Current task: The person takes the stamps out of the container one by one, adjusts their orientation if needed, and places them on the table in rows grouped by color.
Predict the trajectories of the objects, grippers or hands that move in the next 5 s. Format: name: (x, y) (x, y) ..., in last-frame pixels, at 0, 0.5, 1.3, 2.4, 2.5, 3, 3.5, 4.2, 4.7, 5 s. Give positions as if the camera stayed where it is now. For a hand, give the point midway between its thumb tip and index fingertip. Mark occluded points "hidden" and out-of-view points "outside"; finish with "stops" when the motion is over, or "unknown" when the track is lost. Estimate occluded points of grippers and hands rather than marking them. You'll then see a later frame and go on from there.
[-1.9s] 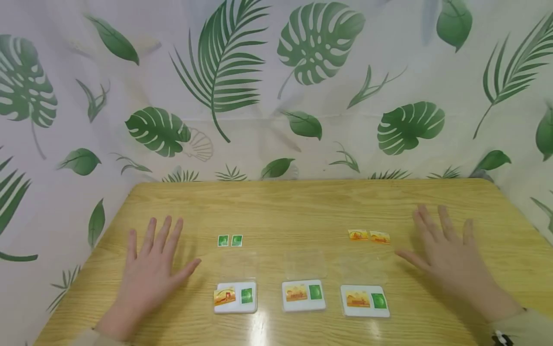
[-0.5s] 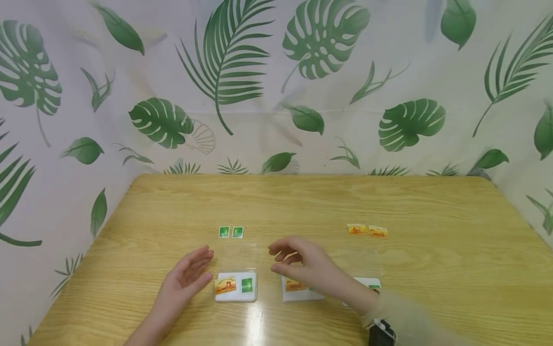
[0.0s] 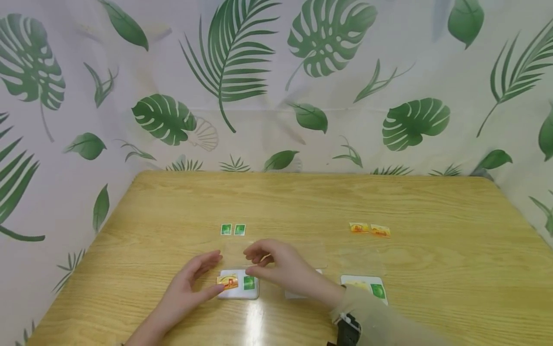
orange-yellow stamp: (227, 282) (227, 282) (226, 282) (226, 281) (226, 280) (246, 264) (291, 245) (337, 230) (340, 225) (340, 225)
right hand: (257, 255) (241, 263) (239, 272) (241, 271) (241, 270) (258, 258) (299, 242) (342, 225) (345, 221) (344, 221)

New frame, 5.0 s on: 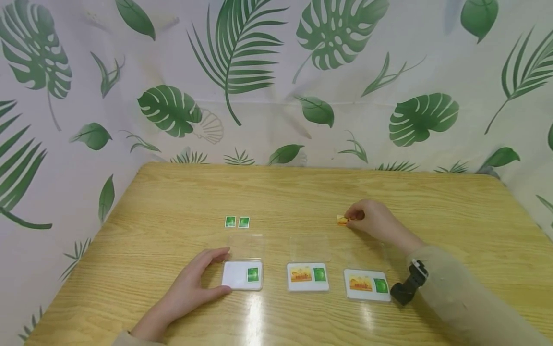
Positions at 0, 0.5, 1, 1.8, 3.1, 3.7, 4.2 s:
right hand: (349, 217) (348, 218) (350, 210) (303, 235) (263, 265) stops

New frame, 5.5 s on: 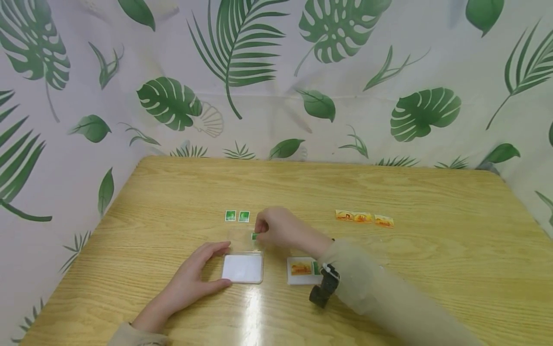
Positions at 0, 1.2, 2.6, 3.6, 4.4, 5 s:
green stamp: (256, 236) (256, 218) stops
right hand: (268, 231) (267, 214) (278, 219) (306, 259) stops

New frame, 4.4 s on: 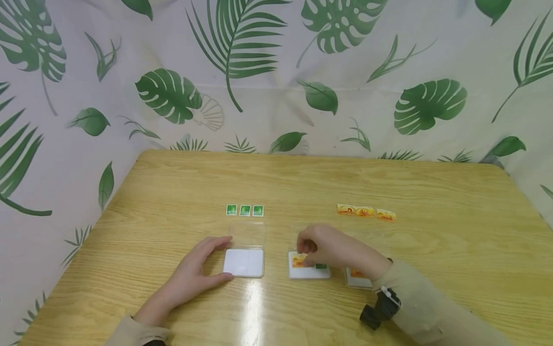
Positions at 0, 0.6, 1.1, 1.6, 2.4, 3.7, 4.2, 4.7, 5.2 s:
orange-yellow stamp: (302, 261) (301, 259) (301, 258) (301, 257) (301, 254) (365, 221) (391, 214) (405, 214) (406, 216)
right hand: (309, 252) (308, 251) (308, 250) (308, 249) (309, 245) (367, 213) (388, 206) (402, 205) (404, 210)

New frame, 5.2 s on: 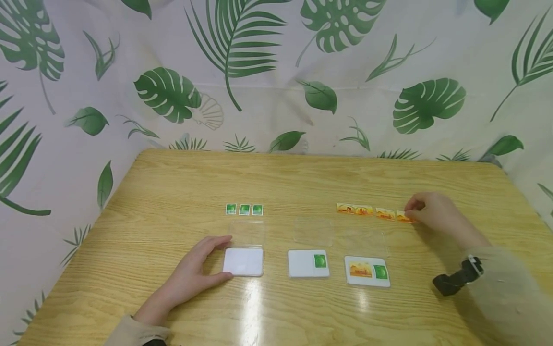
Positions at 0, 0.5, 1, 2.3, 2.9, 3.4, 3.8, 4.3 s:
right hand: (403, 209) (404, 209) (404, 210) (357, 222) (327, 253) stops

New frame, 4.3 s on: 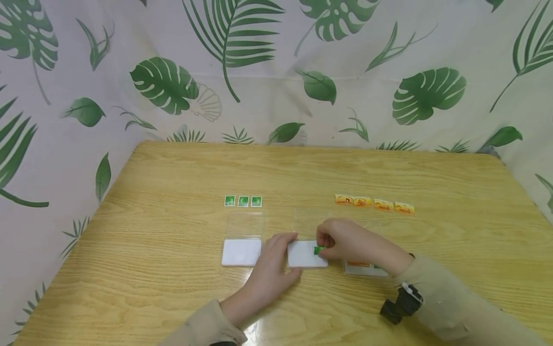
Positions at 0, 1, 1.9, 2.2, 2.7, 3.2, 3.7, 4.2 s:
green stamp: (319, 250) (277, 200) (269, 200) stops
right hand: (326, 245) (290, 198) (281, 197) (280, 198) (279, 198) (280, 201) (288, 197) (315, 212)

